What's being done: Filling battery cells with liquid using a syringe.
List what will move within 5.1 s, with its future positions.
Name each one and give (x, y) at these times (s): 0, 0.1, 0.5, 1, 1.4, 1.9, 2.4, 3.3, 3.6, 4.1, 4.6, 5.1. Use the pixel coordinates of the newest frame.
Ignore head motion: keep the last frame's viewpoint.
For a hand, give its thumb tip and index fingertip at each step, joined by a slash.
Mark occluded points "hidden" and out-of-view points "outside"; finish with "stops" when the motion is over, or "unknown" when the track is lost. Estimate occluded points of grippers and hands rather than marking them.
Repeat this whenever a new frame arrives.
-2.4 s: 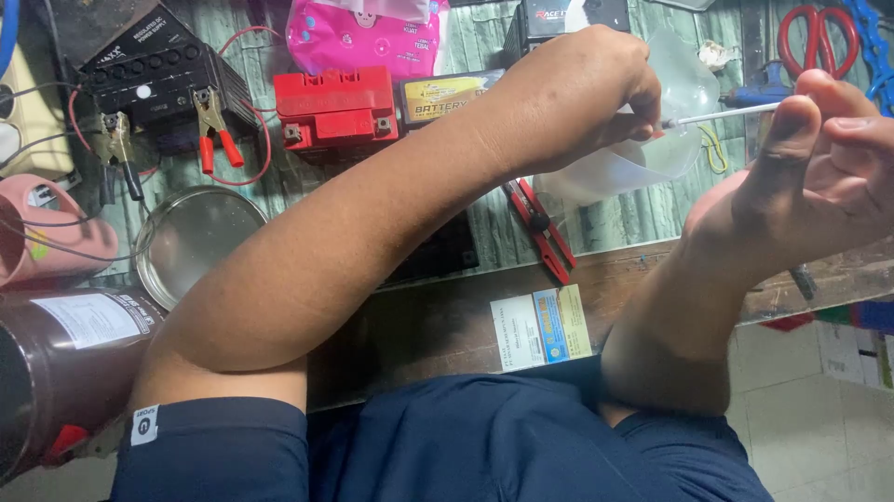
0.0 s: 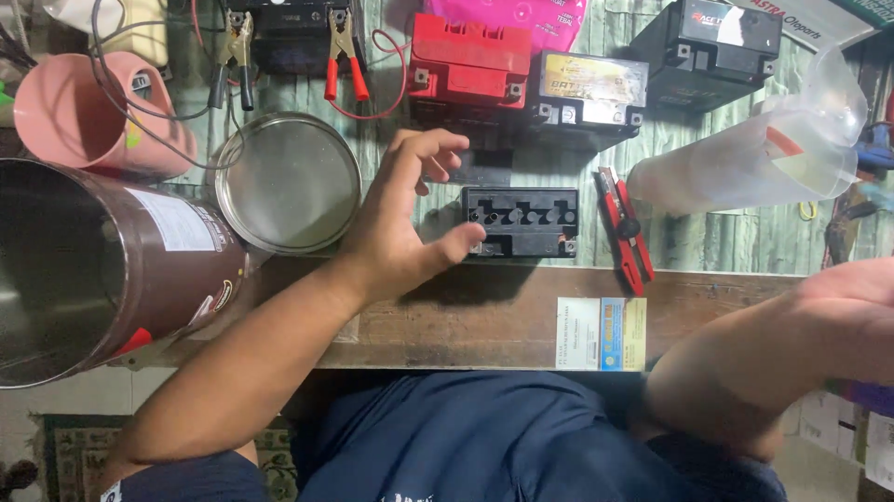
thin syringe with white plunger and blue needle hub: hidden (836, 240) (639, 211) (616, 208) (597, 204) (594, 201) (590, 201) stops
left hand: (476, 231)/(465, 151) (497, 270)/(473, 158) (484, 271)/(488, 177) (501, 273)/(486, 184) (498, 258)/(488, 185) stops

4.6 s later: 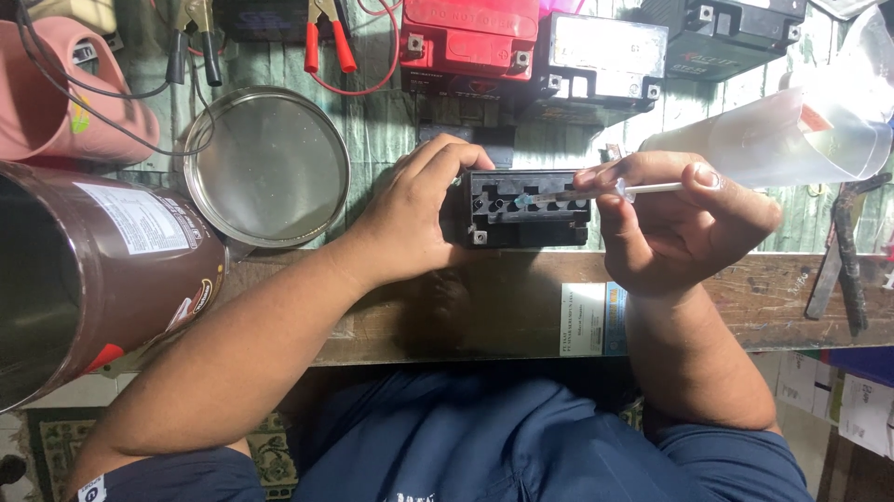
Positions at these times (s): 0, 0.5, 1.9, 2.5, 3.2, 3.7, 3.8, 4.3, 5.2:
thin syringe with white plunger and blue needle hub: (605, 192) (602, 194) (591, 194) (651, 178) (882, 186) outside outside outside outside
left hand: (502, 247)/(489, 171) (504, 250)/(488, 170) (500, 246)/(487, 170) (496, 251)/(486, 172) (496, 250)/(488, 171) (492, 251)/(487, 171) (492, 252)/(487, 170) (510, 284)/(497, 152) outside
right hand: (616, 198)/(695, 188) (616, 195)/(684, 189) (606, 197)/(648, 189) (683, 166)/(763, 159) outside outside outside outside outside

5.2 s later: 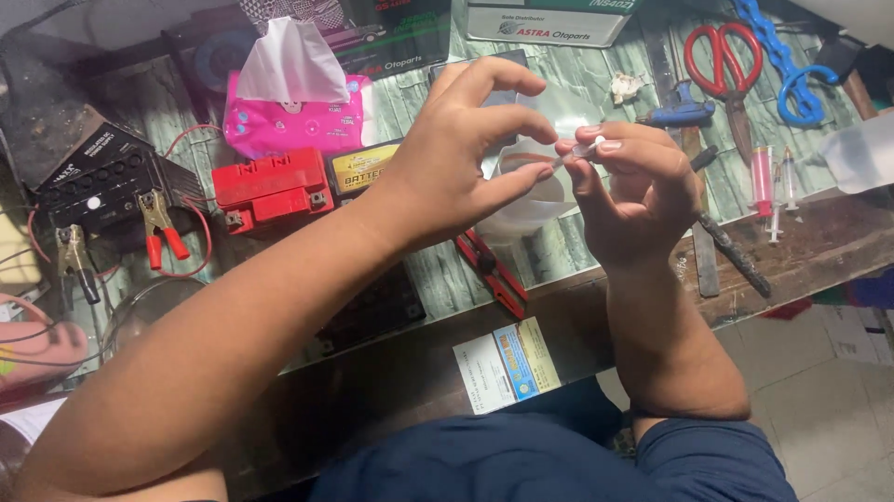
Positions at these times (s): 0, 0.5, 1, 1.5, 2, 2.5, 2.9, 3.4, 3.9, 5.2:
left hand: (551, 171)/(552, 149) (555, 175)/(552, 169) (554, 170)/(549, 175) (553, 172)/(549, 174) (554, 171)/(549, 176) (555, 170)/(549, 177) (555, 175)/(548, 176) (556, 180)/(548, 180) (560, 183)/(557, 171) (579, 168)/(553, 179)
right hand: (577, 162)/(606, 153) (585, 150)/(604, 150) (591, 147)/(612, 145) (596, 146)/(618, 147) (597, 146)/(621, 148) (602, 145)/(628, 147) (604, 152)/(629, 148) (594, 153)/(614, 151) (584, 152)/(602, 154) (598, 156)/(619, 154)

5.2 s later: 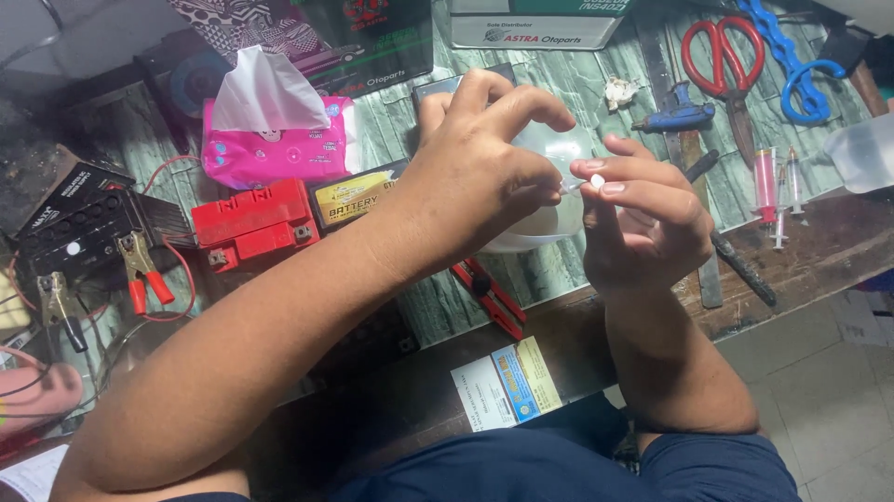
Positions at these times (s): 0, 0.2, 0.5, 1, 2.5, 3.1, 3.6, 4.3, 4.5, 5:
right hand: (589, 189)/(611, 188) (590, 186)/(615, 187) (595, 185)/(622, 189) (596, 184)/(623, 189) (607, 187)/(636, 196) (613, 190)/(644, 199) (620, 187)/(653, 198) (629, 189)/(664, 202) (632, 189)/(665, 204) (638, 189)/(672, 205)

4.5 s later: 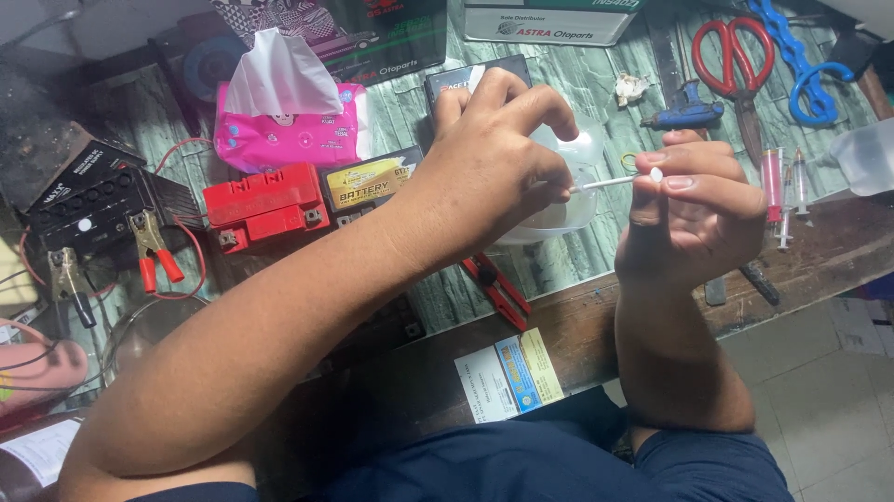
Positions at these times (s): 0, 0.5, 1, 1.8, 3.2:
right hand: (646, 176)/(679, 192) (652, 176)/(685, 193) (657, 177)/(691, 194) (667, 178)/(698, 196) (677, 184)/(709, 196)

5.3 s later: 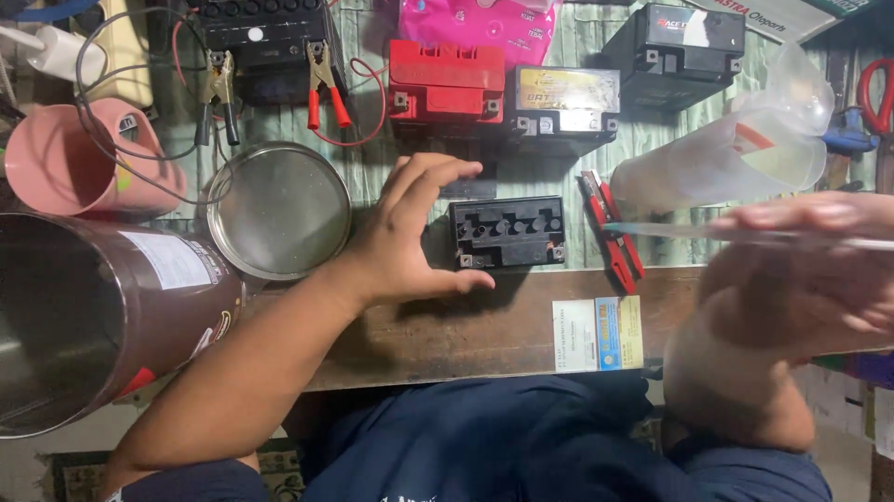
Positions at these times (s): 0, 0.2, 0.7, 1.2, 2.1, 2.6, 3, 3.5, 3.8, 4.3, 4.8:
thin syringe with white plunger and blue needle hub: (796, 238) (609, 211) (606, 205) (600, 207) (580, 211) (576, 210) stops
left hand: (488, 282)/(475, 170) (486, 292)/(479, 197) stops
right hand: (781, 242)/(855, 235) (600, 214)/(801, 176) (602, 200)/(745, 178) (601, 203)/(752, 184) (589, 210)/(717, 193) (585, 210)/(705, 191) (584, 212)/(692, 192) (586, 215)/(679, 198) (587, 216)/(674, 201) (590, 217)/(666, 204) (592, 220)/(658, 210)

